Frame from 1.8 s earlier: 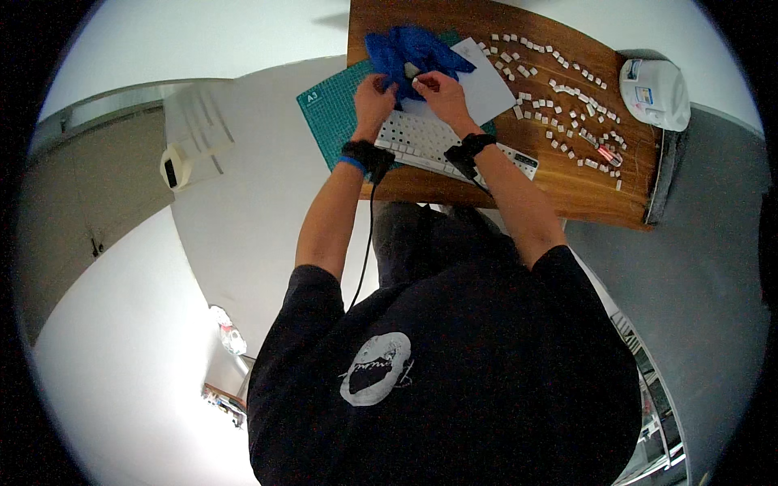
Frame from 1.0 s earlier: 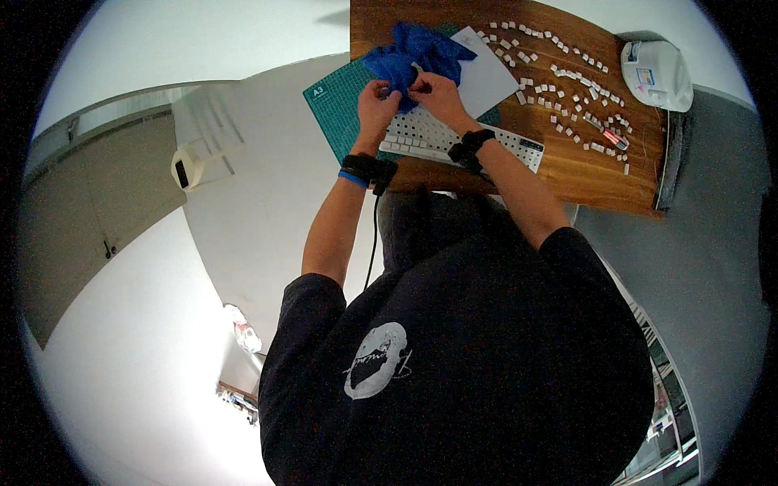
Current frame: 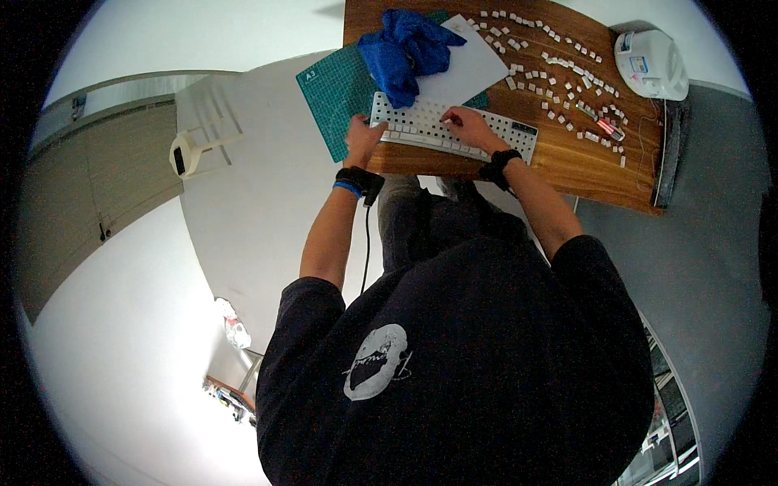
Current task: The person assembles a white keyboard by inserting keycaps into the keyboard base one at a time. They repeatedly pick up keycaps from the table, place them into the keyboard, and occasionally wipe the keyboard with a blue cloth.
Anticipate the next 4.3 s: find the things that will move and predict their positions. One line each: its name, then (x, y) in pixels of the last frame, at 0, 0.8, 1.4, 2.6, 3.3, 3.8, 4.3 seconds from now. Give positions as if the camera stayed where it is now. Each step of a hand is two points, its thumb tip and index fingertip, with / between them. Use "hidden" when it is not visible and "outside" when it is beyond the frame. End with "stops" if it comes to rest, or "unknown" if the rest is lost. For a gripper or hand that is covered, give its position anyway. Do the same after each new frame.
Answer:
small white keycap: (446, 119) (451, 118) (438, 118) (431, 121) stops
left hand: (384, 125)/(361, 120) (400, 132)/(398, 119) (408, 118)/(409, 115) (413, 119)/(410, 111) (415, 115)/(411, 107) (426, 122)/(417, 107) (427, 123)/(417, 109)

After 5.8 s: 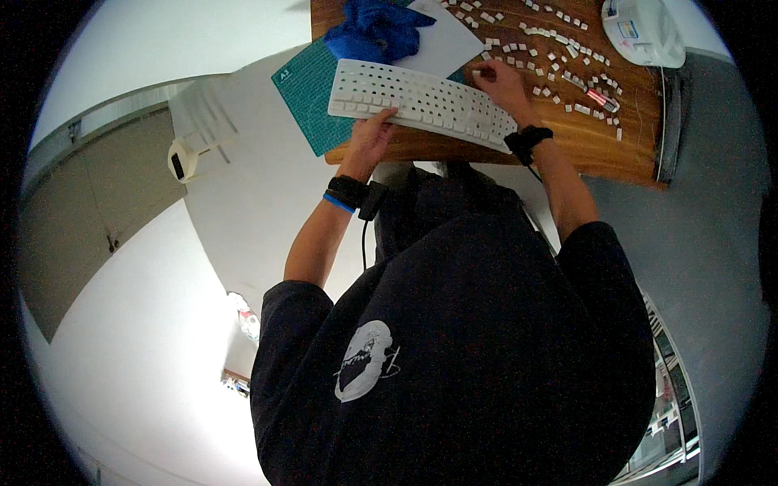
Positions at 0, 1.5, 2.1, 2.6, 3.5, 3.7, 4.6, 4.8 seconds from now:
blue cloth: (377, 29) (373, 25) (368, 28) (372, 32) (365, 73) stops
small white keycap: (478, 74) (387, 59) (393, 60) (393, 65) (432, 91) (435, 89) (416, 99) (410, 107)
left hand: (391, 108)/(389, 101) (368, 58)/(374, 47) (376, 59)/(373, 51) (378, 56)/(373, 54) (360, 110)/(359, 107) (368, 111)/(370, 107) (386, 126)/(380, 107) (388, 129)/(383, 110)
right hand: (478, 76)/(479, 67) (390, 55)/(397, 50) (390, 61)/(401, 52) (393, 71)/(401, 67) (437, 90)/(431, 90) (437, 87)/(433, 88) (417, 105)/(410, 96) (410, 114)/(405, 101)

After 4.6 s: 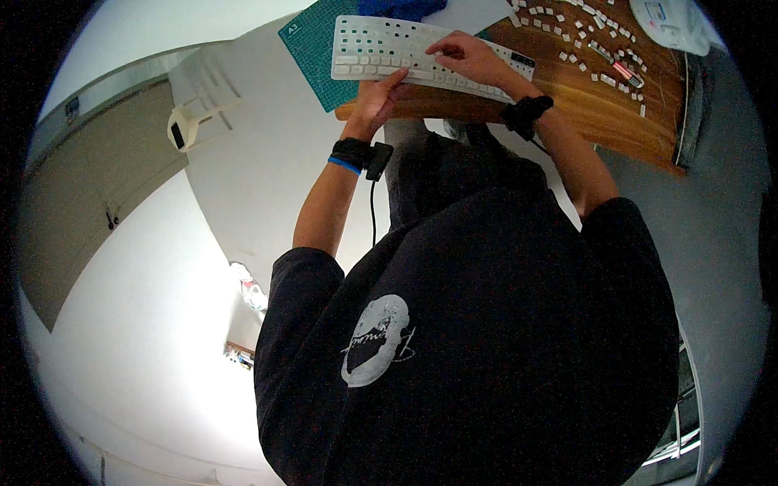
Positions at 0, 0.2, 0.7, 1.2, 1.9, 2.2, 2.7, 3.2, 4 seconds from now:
small white keycap: (438, 53) (432, 60) (429, 64) (427, 59) (422, 60) stops
right hand: (439, 59)/(432, 50) (432, 67)/(427, 54) (429, 70)/(426, 58) (428, 66)/(426, 55) (426, 67)/(421, 55) (427, 64)/(424, 52) (423, 69)/(420, 55) (420, 69)/(418, 55) (426, 65)/(422, 55)

